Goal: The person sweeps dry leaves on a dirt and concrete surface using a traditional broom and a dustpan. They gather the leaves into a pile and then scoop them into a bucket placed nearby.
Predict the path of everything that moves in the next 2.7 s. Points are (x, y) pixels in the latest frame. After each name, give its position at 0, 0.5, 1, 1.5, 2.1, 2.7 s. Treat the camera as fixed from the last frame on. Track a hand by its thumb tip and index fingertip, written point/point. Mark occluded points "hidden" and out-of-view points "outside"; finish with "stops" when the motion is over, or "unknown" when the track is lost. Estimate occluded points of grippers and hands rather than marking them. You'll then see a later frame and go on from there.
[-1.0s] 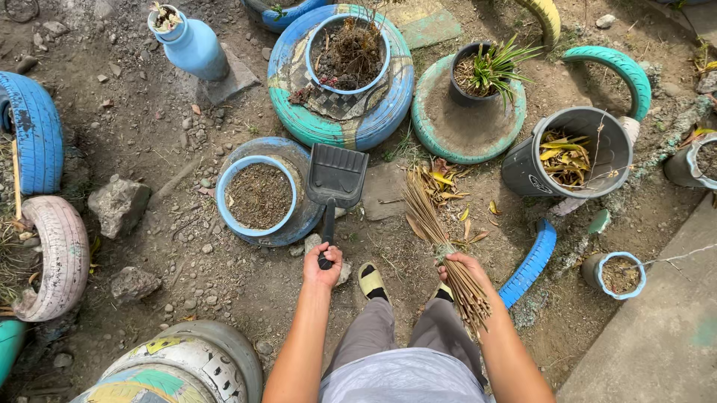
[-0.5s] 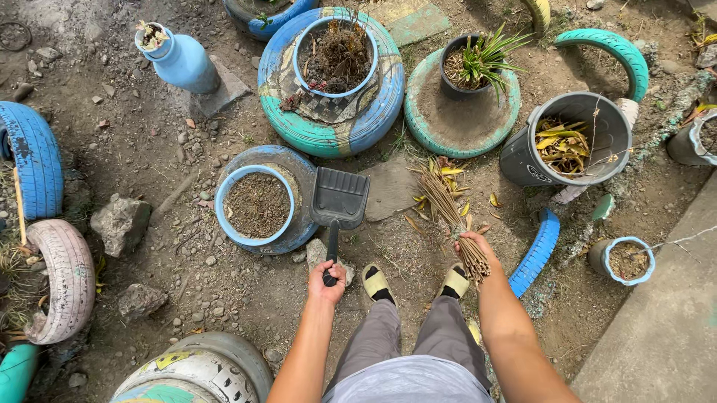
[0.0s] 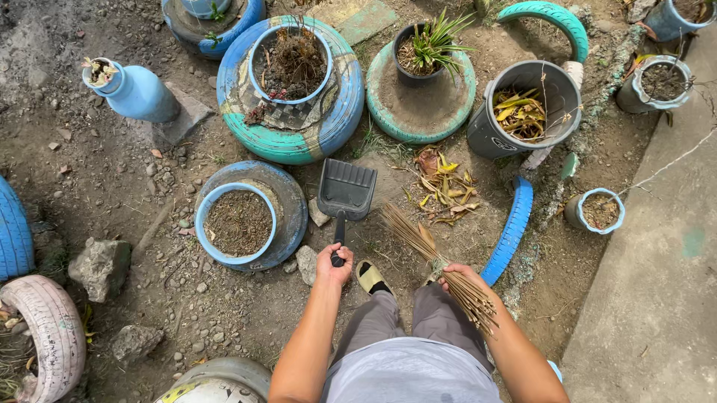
dark gray dustpan: (345, 195) (373, 198) (396, 189) (392, 182) (398, 174) (396, 170)
stick broom: (438, 266) (491, 272) (491, 264) (483, 266) (462, 252) (445, 218)
pile of dry leaves: (444, 188) (444, 188) (444, 188) (444, 188) (433, 167) (407, 171)
left hand: (339, 242)/(341, 246) (363, 240)/(365, 244) (378, 228)/(383, 231) (374, 188)/(374, 193) (387, 172)/(383, 173) (392, 174)/(387, 173)
right hand: (448, 266)/(445, 273) (491, 270)/(489, 273) (497, 267)/(493, 256) (477, 260)/(471, 263) (458, 255)/(466, 243) (443, 222)/(446, 216)

